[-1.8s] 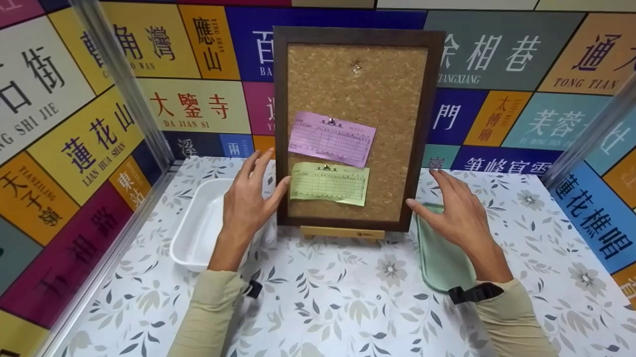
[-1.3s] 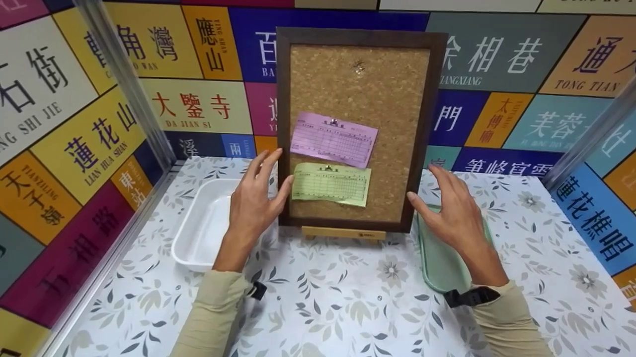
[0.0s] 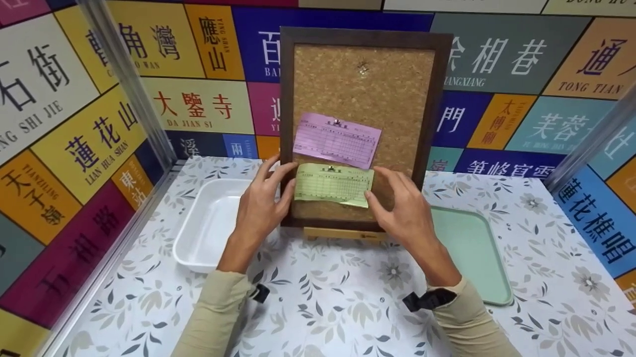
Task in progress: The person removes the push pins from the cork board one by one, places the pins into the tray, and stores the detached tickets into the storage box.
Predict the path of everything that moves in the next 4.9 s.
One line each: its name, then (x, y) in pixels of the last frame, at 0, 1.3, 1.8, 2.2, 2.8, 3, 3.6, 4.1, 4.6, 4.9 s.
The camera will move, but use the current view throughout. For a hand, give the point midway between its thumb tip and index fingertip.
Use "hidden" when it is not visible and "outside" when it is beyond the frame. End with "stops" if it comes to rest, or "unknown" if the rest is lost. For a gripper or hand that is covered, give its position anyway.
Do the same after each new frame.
left hand: (302, 168) (305, 188) (306, 191) (306, 187) (303, 179) stops
right hand: (376, 177) (348, 180) (341, 174) (341, 169) stops

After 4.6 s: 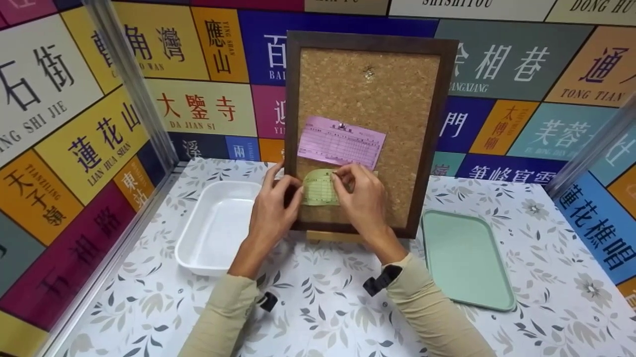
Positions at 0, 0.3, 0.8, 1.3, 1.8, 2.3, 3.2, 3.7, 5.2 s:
yellow-green paper ticket: (330, 188) (330, 188) (330, 188) (330, 189) (330, 188) (333, 189) (334, 191) (325, 185) (277, 167)
small metal push pin: (332, 173) (332, 173) (332, 173) (332, 174) (335, 176) (343, 177) (393, 182) (421, 193) (452, 199)
left hand: (308, 184) (308, 183) (308, 184) (308, 184) (307, 184) (307, 183) (301, 180) (292, 177) (244, 165)
right hand: (342, 171) (342, 171) (340, 171) (340, 173) (343, 176) (350, 176) (400, 180) (430, 190) (460, 194)

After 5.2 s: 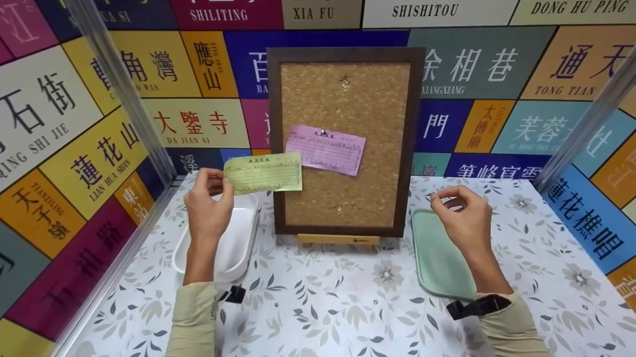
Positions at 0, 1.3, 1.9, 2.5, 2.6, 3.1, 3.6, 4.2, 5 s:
yellow-green paper ticket: (263, 174) (232, 212) (224, 218) (228, 231) (228, 233) (233, 235) stops
small metal push pin: (432, 196) (432, 203) (431, 205) (430, 208) (430, 209) (428, 212) (428, 216) (430, 223) (427, 235)
left hand: (233, 173) (219, 177) (219, 185) (228, 198) (230, 200) (234, 201) (236, 204) stops
right hand: (440, 191) (441, 199) (439, 200) (438, 204) (438, 205) (436, 210) (436, 214) (437, 220) (434, 232)

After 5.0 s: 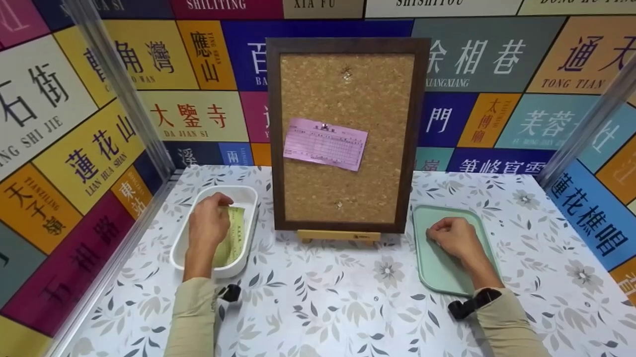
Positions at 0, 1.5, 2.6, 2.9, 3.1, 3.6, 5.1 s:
yellow-green paper ticket: (232, 237) (213, 236) stops
left hand: (233, 202) (246, 191) (278, 182) (281, 171) (282, 165) (284, 152) (299, 129)
right hand: (436, 228) (436, 223) (415, 180) (402, 171) (394, 167) (377, 158) (348, 148)

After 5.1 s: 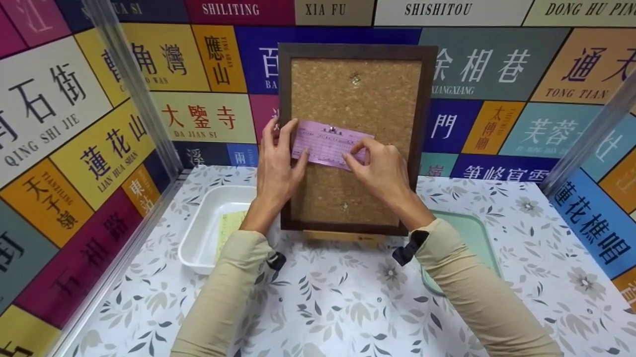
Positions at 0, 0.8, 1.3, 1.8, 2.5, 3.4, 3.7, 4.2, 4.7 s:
small metal push pin: (332, 129) (332, 129) (332, 129) (332, 129) (331, 131) (330, 131) (331, 132) (340, 134) (349, 137)
left hand: (308, 131) (306, 140) stops
right hand: (355, 150) (347, 141) (344, 132) (341, 129) (340, 127) (339, 128) (338, 131) (347, 132) (358, 136)

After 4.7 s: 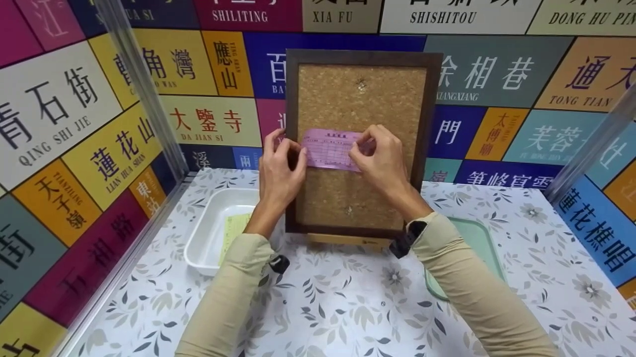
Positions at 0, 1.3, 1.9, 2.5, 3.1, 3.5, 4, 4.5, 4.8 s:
pink paper ticket: (337, 151) (320, 150) (311, 161) (293, 185) (278, 195) (260, 208) (245, 218) (242, 228) (236, 233)
small metal push pin: (355, 142) (403, 157) (430, 180) (439, 203) (443, 217) (448, 220) (444, 229) (441, 238) (439, 241)
left hand: (308, 146) (290, 151) (280, 160) (267, 169) (256, 173) (248, 174) (242, 180) (242, 193) (237, 199)
right hand: (364, 141) (410, 155) (438, 176) (447, 200) (450, 213) (453, 216) (450, 224) (447, 234) (447, 238)

